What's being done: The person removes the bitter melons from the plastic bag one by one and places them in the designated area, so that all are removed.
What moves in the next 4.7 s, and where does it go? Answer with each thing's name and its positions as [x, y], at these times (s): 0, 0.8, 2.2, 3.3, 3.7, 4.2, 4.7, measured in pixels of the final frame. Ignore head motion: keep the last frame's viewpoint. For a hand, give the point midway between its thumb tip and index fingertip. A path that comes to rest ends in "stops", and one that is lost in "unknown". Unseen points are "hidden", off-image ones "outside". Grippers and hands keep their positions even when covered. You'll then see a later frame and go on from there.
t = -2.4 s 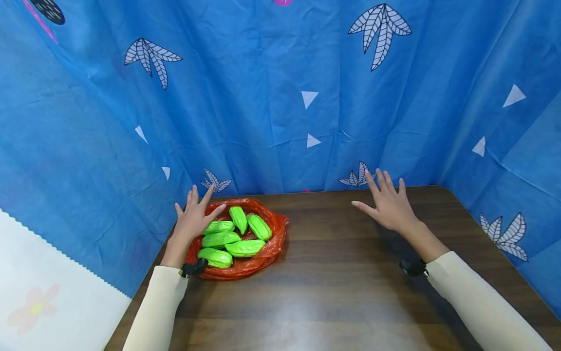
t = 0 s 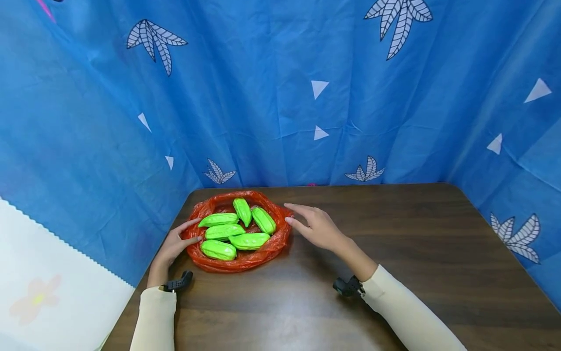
green bitter melon: [250, 241] [250, 241] [250, 240] [251, 241] [251, 240] [251, 237] [256, 231]
right hand: [284, 214] [261, 225] [256, 242] [258, 243] [258, 242] [261, 237] [265, 231]

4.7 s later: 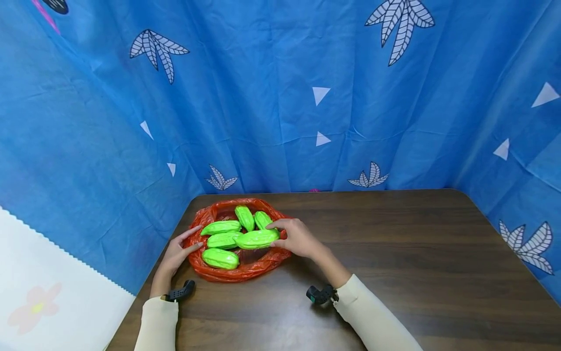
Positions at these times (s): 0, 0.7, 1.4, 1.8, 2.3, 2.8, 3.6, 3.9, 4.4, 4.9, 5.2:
green bitter melon: [258, 239] [265, 228] [278, 216] [287, 210] [300, 205] [309, 204] [320, 204] [322, 205] [324, 207] stops
right hand: [267, 239] [276, 228] [289, 217] [298, 211] [311, 207] [320, 207] [331, 206] [333, 207] stops

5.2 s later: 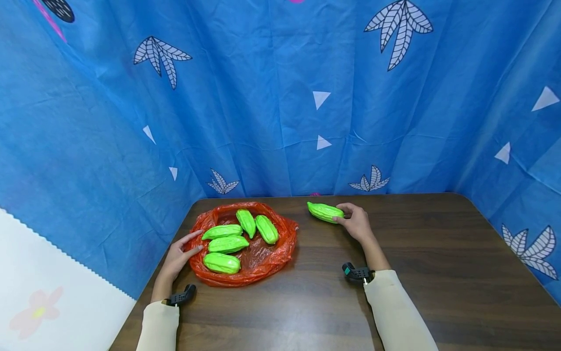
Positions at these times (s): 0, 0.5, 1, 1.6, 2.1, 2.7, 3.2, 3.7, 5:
right hand: [336, 213] [337, 213] [337, 213] [335, 212] [335, 209] [335, 201] [328, 198] [314, 201] [277, 228]

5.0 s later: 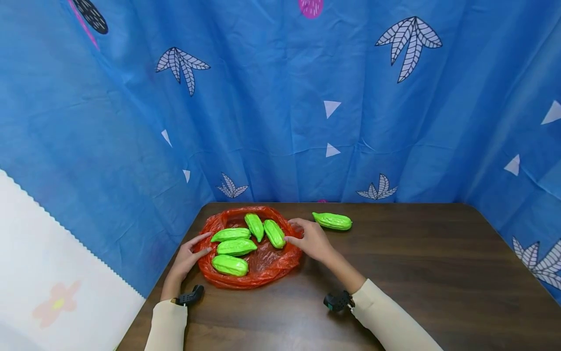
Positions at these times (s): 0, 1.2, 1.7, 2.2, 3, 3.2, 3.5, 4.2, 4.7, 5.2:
right hand: [286, 232] [276, 235] [275, 236] [275, 237] [274, 237] [275, 237] [274, 235] [278, 232] [280, 231] [284, 236]

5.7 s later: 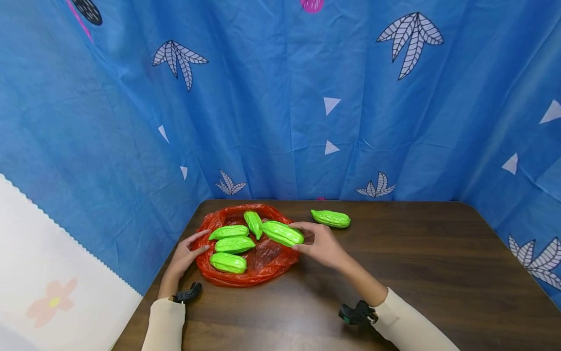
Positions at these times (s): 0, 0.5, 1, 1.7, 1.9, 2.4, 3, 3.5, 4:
green bitter melon: [283, 233] [294, 236] [309, 238] [323, 235] [326, 234] [331, 235] [336, 235] stops
right hand: [289, 239] [303, 241] [318, 243] [334, 242] [336, 239] [341, 240] [346, 239] stops

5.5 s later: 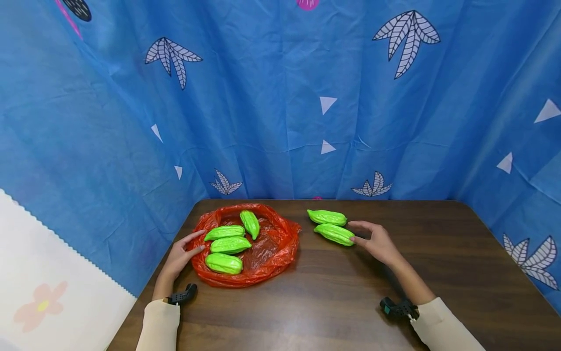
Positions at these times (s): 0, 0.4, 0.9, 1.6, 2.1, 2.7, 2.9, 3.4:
right hand: [351, 232] [353, 227] [349, 224] [332, 233] [307, 236] [274, 247] [265, 249] [246, 253]

